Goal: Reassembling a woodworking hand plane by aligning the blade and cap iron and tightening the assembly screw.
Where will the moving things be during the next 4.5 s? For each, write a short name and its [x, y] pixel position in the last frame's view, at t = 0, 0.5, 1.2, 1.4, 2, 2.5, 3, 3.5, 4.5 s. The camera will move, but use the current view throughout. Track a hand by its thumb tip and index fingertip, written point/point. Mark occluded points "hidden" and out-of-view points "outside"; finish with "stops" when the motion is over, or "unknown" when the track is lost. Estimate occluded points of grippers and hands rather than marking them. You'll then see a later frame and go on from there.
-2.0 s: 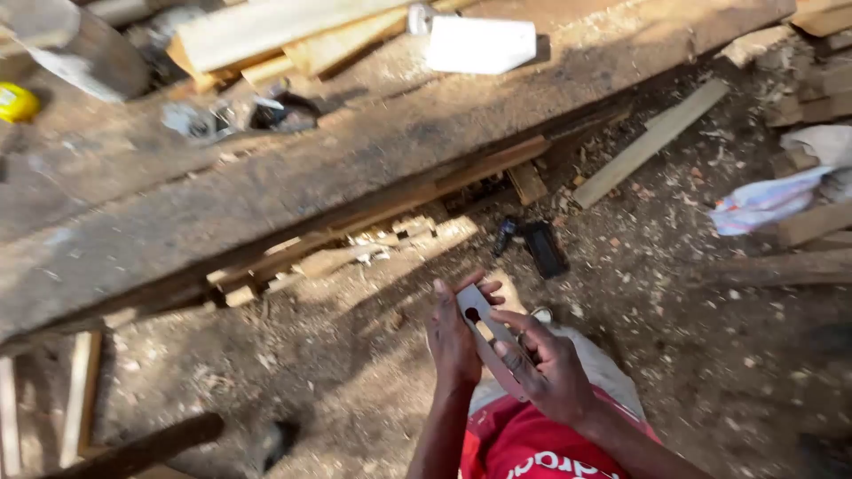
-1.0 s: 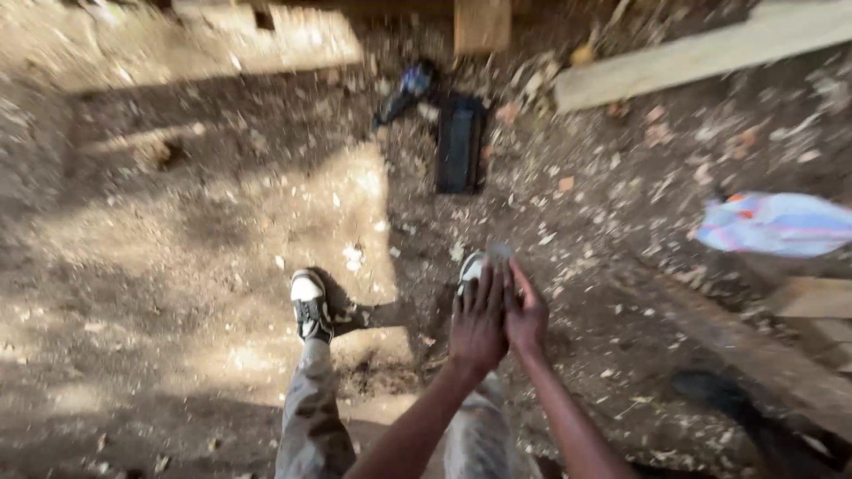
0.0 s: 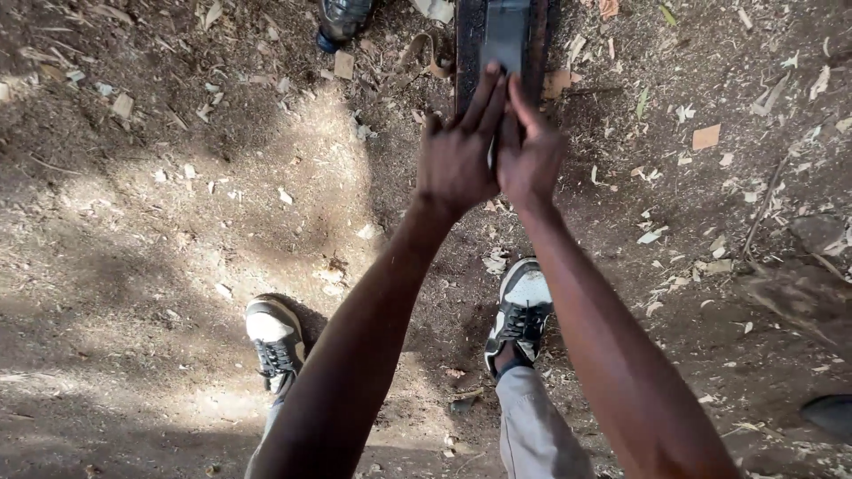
slotted steel plane blade: [505, 73] [523, 88] [533, 213] [557, 162] [563, 75] [543, 160] [526, 122] [531, 104] [558, 179]
left hand: [514, 142]/[505, 74] [510, 158]/[530, 87] [510, 271]/[529, 207] [525, 242]/[564, 205] [531, 199]/[566, 155] [540, 182]/[555, 196] [544, 186]/[541, 152] [550, 179]/[538, 123] outside/[388, 8]
right hand: [507, 106]/[513, 81] [518, 140]/[517, 109] [542, 230]/[542, 204] [561, 182]/[576, 149] [578, 78]/[579, 86] [547, 170]/[559, 137] [541, 134]/[521, 116] [543, 122]/[528, 102] [532, 167]/[543, 161]

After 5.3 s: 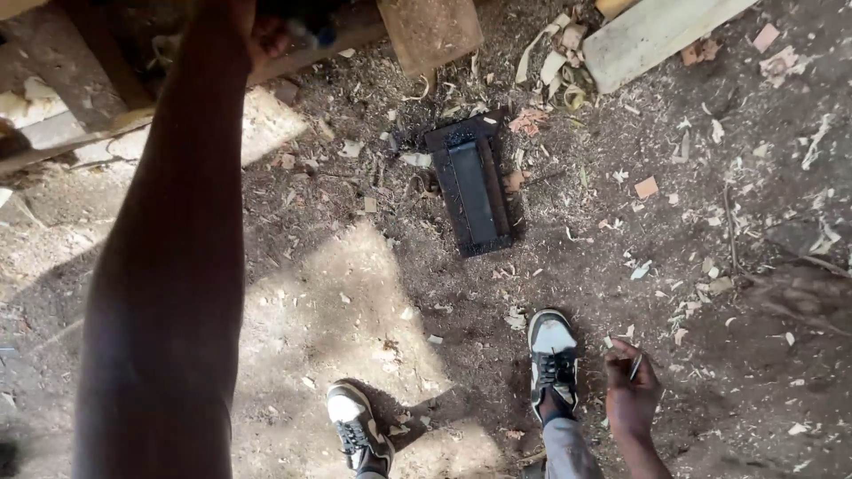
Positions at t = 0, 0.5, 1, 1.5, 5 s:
slotted steel plane blade: [635, 366] [589, 440] [625, 422] [686, 407] hidden
sharpening stone in dark wooden holder: [470, 189] [470, 189] [473, 193] [324, 173] hidden
left hand: outside [531, 169]/[435, 187] [521, 201]/[435, 194] [376, 198]/[280, 171] unknown
right hand: [610, 359]/[616, 342] [559, 424]/[564, 410] [642, 412]/[610, 391] [667, 385]/[668, 374] outside

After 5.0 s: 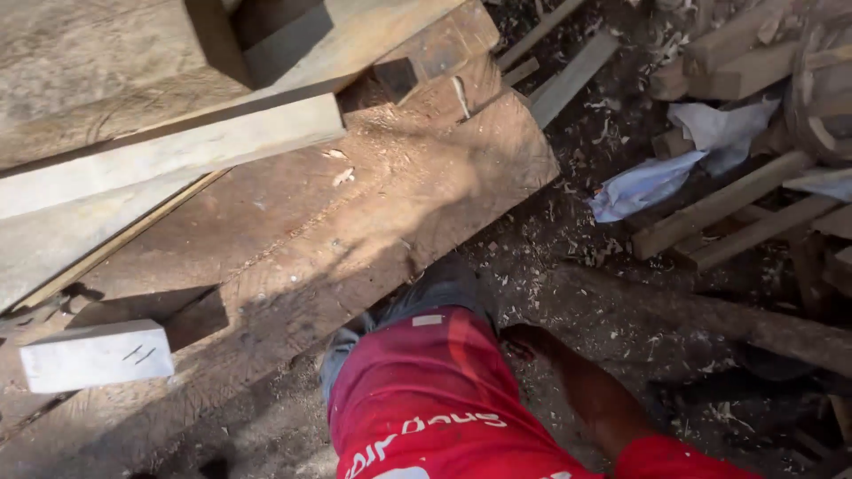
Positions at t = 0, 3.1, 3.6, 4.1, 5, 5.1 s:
white rectangular block: [97, 357] outside outside hidden hidden hidden

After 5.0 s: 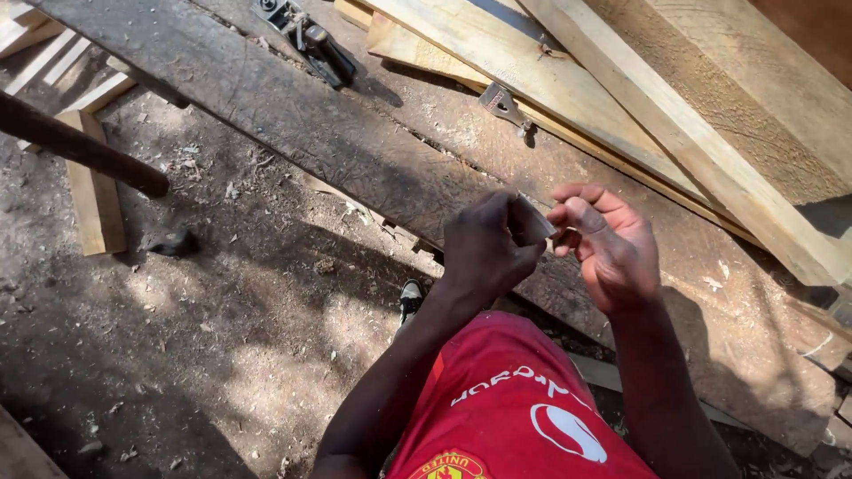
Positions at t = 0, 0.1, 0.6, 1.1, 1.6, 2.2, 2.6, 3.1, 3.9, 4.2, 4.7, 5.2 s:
slotted steel plane blade: [528, 224] [531, 224] [540, 213] [532, 222] [528, 226] [509, 235] [514, 231] [534, 176] [461, 265] [454, 261] [414, 233] [279, 170]
metal lever cap with screw: [506, 109] [506, 109] [506, 109] [506, 109] [506, 109] [506, 109] [506, 109] [506, 109] [504, 116] [499, 142] [550, 173] [543, 179]
left hand: [534, 231]/[521, 225] [534, 233]/[522, 226] [539, 230]/[531, 209] [553, 229]/[572, 209] [530, 230]/[567, 233] [521, 240]/[551, 245] [527, 235]/[552, 240] [548, 164]/[544, 160] [477, 241]/[481, 227] [470, 247]/[471, 236] [427, 206]/[424, 206] [282, 143]/[278, 150]
right hand: [569, 204]/[557, 194] [553, 209]/[546, 198] [556, 187]/[545, 187] [560, 171]/[569, 146] [560, 152]/[547, 147] [524, 180]/[524, 185] [539, 160]/[533, 160] [547, 155]/[540, 150] [499, 146]/[518, 113] [509, 150]/[510, 143] [551, 174]/[563, 160] [320, 87]/[326, 83]

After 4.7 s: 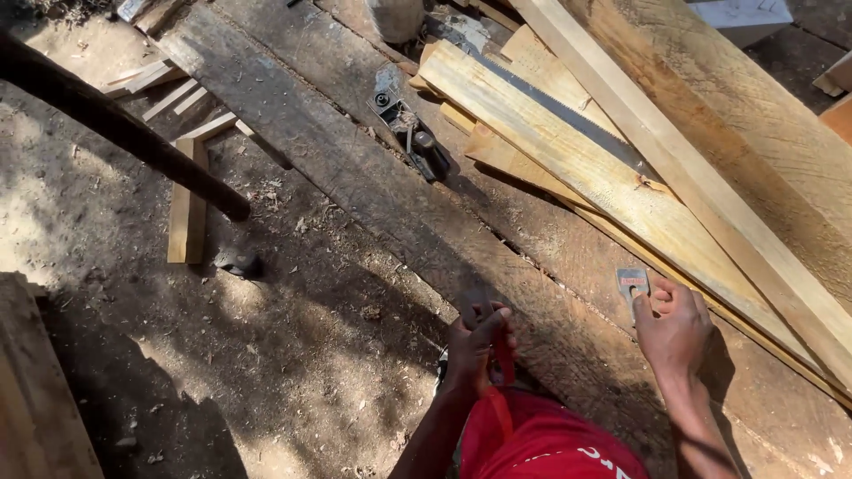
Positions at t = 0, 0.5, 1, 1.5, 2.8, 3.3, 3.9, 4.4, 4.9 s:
slotted steel plane blade: [487, 335] [369, 250] [301, 136] [302, 140] [455, 397] [437, 427] [277, 383] [188, 334] [233, 336]
flat steel cap iron: outside outside outside outside [466, 359] [449, 401] [284, 378] [231, 329] [240, 321]
left hand: [505, 312]/[501, 308] [377, 228]/[371, 231] [307, 135]/[307, 140] [308, 141]/[311, 150] [437, 368]/[466, 364] [432, 411]/[443, 409] [268, 361]/[281, 348] [186, 301]/[203, 311] [227, 315]/[232, 329]
right hand: [636, 294]/[651, 282] [426, 192]/[430, 186] [271, 22]/[267, 20] outside [470, 364]/[488, 352] [447, 404]/[476, 395] [275, 377]/[297, 351] [235, 314]/[253, 294] [240, 301]/[268, 281]

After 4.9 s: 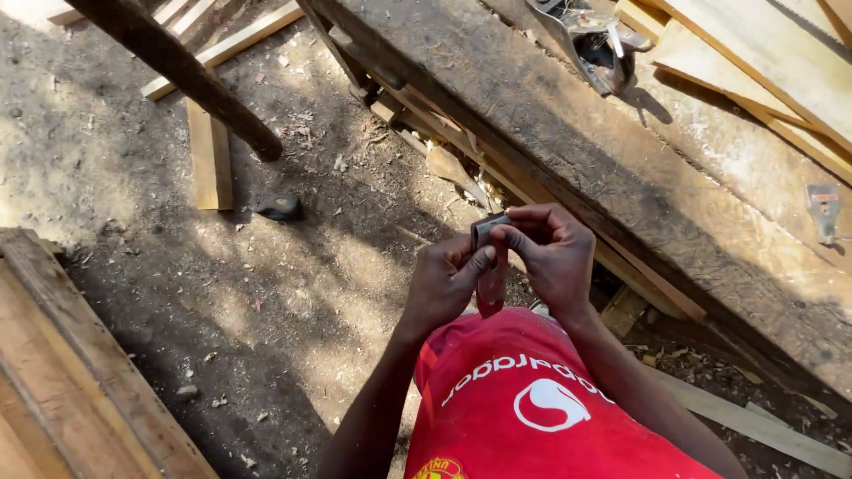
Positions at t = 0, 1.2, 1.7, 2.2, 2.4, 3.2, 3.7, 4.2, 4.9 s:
slotted steel plane blade: [491, 269] [483, 253] [492, 259] [499, 262] [503, 264] [518, 275] [529, 271] [540, 260] [583, 273]
flat steel cap iron: [491, 253] [456, 238] [464, 245] [472, 249] [477, 253] [501, 266] [519, 258] [537, 250] [597, 276]
left hand: [494, 245]/[492, 261] [489, 221]/[513, 231] [500, 224]/[523, 238] [511, 225]/[535, 242] [514, 226]/[537, 245] [522, 236]/[542, 272] [534, 231]/[550, 266] [549, 220]/[581, 238] [565, 208]/[595, 239]
right hand: [491, 230]/[511, 208] [479, 281]/[505, 242] [489, 286]/[516, 249] [493, 288]/[523, 250] [495, 288]/[525, 253] [510, 302]/[538, 264] [525, 304]/[543, 257] [540, 282]/[553, 244] [589, 259]/[560, 257]

